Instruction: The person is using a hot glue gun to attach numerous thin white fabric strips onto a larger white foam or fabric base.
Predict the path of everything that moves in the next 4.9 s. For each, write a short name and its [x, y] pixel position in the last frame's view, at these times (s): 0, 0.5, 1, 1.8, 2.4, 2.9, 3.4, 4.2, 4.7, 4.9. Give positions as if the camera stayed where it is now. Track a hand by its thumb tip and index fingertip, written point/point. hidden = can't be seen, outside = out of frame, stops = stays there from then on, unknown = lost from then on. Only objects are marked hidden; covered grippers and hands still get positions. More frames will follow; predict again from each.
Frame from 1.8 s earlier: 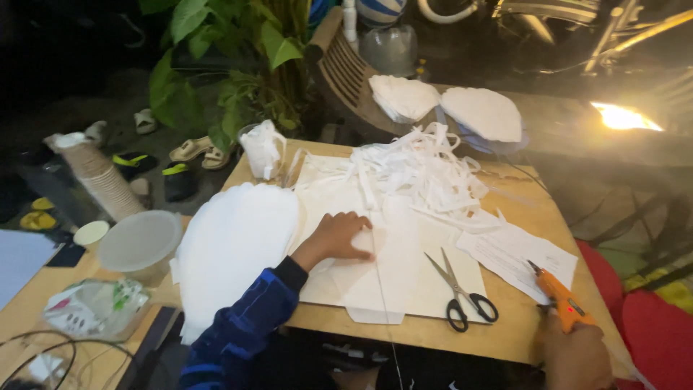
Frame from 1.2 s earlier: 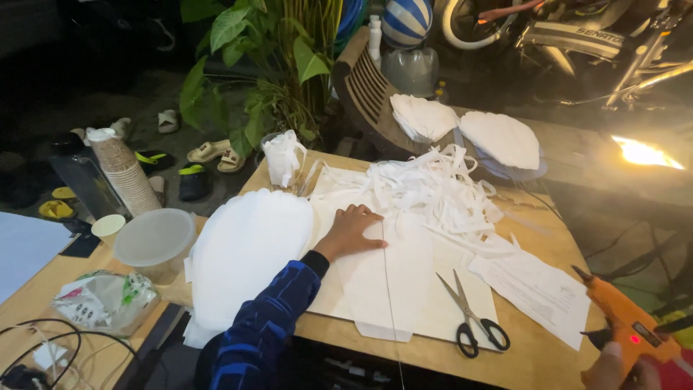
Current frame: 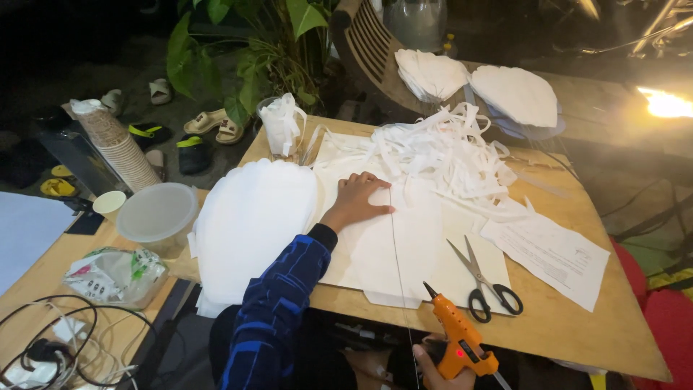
orange hot glue gun: [457, 329] [443, 329] [429, 328] [403, 326] [386, 323] [415, 331] [426, 332] stops
thin metal wire: [401, 282] [396, 281] [392, 281] [387, 278] [382, 274] [389, 278] [389, 278] [397, 278] stops
left hand: [393, 209]/[388, 187] [392, 209]/[387, 187] [392, 210]/[387, 187] [393, 210]/[387, 187] [393, 211]/[387, 187] [392, 209]/[388, 187] [392, 210]/[388, 187] [394, 226]/[390, 187] stops
right hand: [418, 351]/[433, 340] [404, 354]/[416, 342] [392, 358]/[412, 331] [371, 352]/[399, 322] [352, 346]/[382, 322] [382, 356]/[406, 329] [396, 360]/[419, 334] stops

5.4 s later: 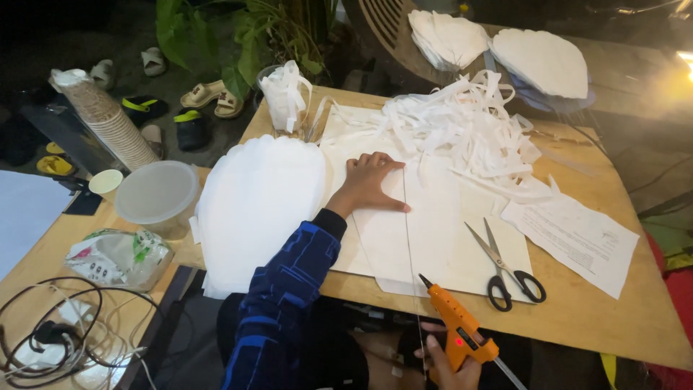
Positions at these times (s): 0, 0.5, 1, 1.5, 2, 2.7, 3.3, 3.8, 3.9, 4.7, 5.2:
orange hot glue gun: [456, 319] [447, 318] [457, 310] [455, 311] [456, 313] [431, 309] [445, 311] [446, 312] [444, 311] [449, 314] [480, 315]
left hand: [408, 212]/[402, 166] [406, 205]/[402, 166] [402, 238]/[409, 229] [410, 241]/[408, 230] [415, 247]/[405, 231] [416, 248]/[405, 232] [414, 250]/[406, 231] [413, 252]/[405, 231] [413, 251]/[404, 231] [399, 221]/[396, 212] [406, 235]/[401, 211]
right hand: [432, 341]/[452, 319] [413, 346]/[434, 320] [420, 338]/[431, 322] [421, 339]/[440, 316] [420, 341]/[442, 318] [391, 330]/[412, 321] [409, 337]/[422, 326] [415, 335]/[436, 319] [413, 334]/[433, 320] [425, 331]/[441, 318] [448, 335]/[467, 316]

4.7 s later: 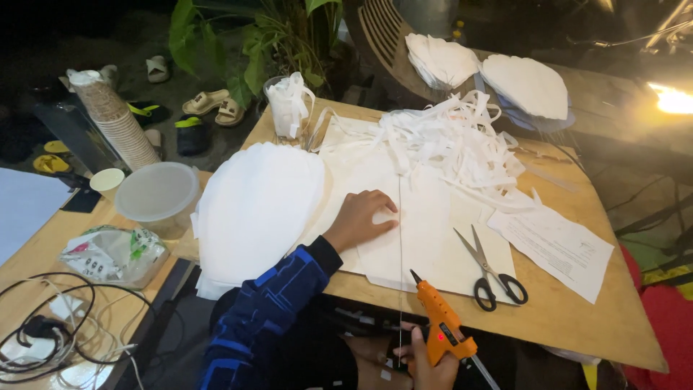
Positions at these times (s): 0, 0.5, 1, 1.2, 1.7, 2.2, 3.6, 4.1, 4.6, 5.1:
orange hot glue gun: [441, 315] [471, 315] [480, 312] [489, 310] [545, 290] [558, 237] [439, 173] [438, 174] [436, 171] [432, 170]
thin metal wire: [401, 270] [398, 268] [395, 268] [396, 269] [395, 268] [393, 265] [393, 251] stops
left hand: [396, 224]/[392, 215] [402, 238]/[397, 215] [400, 237]/[397, 216] [397, 233]/[397, 208] [401, 213]/[398, 193] [401, 203]/[398, 180] [404, 201]/[399, 170] stops
right hand: [418, 331]/[434, 319] [440, 335]/[458, 317] [451, 332]/[469, 316] [460, 330]/[477, 315] [511, 311]/[527, 292] [530, 265]/[527, 251] [434, 187]/[442, 181] [434, 187]/[440, 183] [433, 185]/[438, 181] [429, 186]/[434, 180]

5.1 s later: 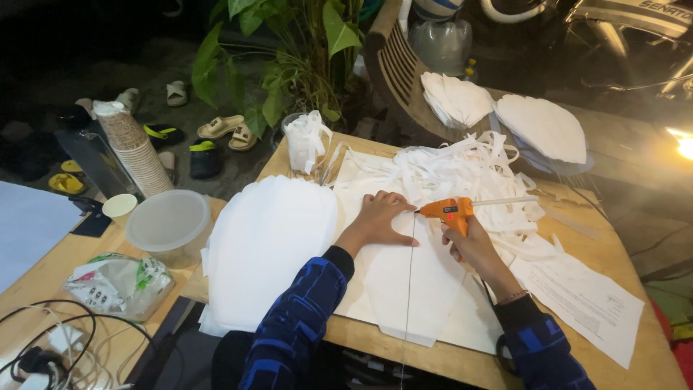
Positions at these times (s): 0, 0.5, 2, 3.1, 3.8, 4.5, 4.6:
orange hot glue gun: [449, 211] [448, 211] [450, 216] [448, 221] [449, 224] [475, 226] [479, 226]
right hand: [445, 229]/[451, 221] [444, 228]/[454, 220] [446, 232]/[461, 224] [448, 240]/[460, 229] [450, 246]/[461, 233] [473, 244]/[479, 224] [478, 246]/[483, 226]

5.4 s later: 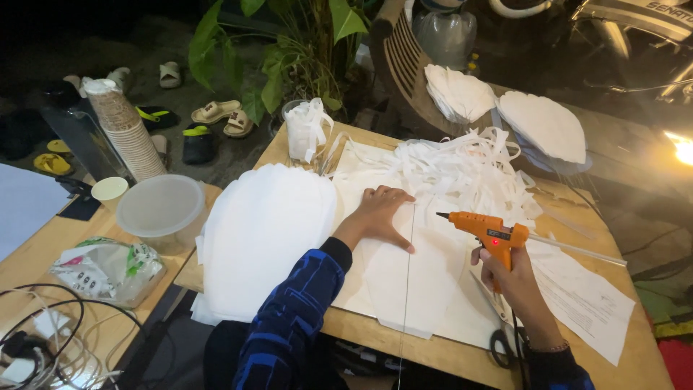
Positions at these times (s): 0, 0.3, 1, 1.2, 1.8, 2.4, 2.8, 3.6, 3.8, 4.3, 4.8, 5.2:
orange hot glue gun: [488, 232] [473, 230] [451, 223] [449, 222] [451, 224] [450, 227] [452, 229] [456, 232] [450, 233] [451, 237] [454, 229] [454, 230]
right hand: [484, 253]/[486, 234] [472, 247]/[481, 229] [450, 240]/[462, 226] [448, 237]/[461, 224] [451, 243]/[463, 228] [451, 246]/[462, 232] [452, 248]/[464, 234] [457, 251]/[467, 235] [454, 253]/[465, 236] [454, 254]/[465, 242] [453, 246]/[466, 235] [456, 248]/[467, 234]

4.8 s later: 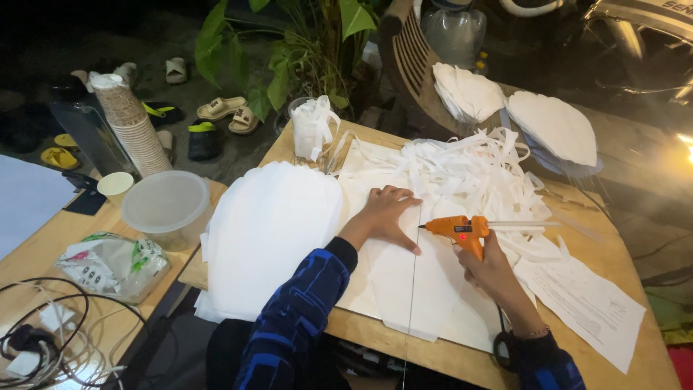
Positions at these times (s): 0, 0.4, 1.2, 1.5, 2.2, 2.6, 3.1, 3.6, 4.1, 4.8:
orange hot glue gun: [459, 230] [459, 230] [455, 220] [462, 220] [489, 234] [466, 236] [458, 237] [456, 239] [457, 241] [461, 243]
right hand: [458, 247]/[471, 235] [461, 249]/[472, 234] [453, 236]/[467, 228] [461, 236]/[472, 225] [485, 248]/[488, 243] [468, 253]/[473, 235] [459, 255]/[466, 236] [457, 257]/[465, 237] [459, 262]/[466, 242] [463, 266]/[469, 243]

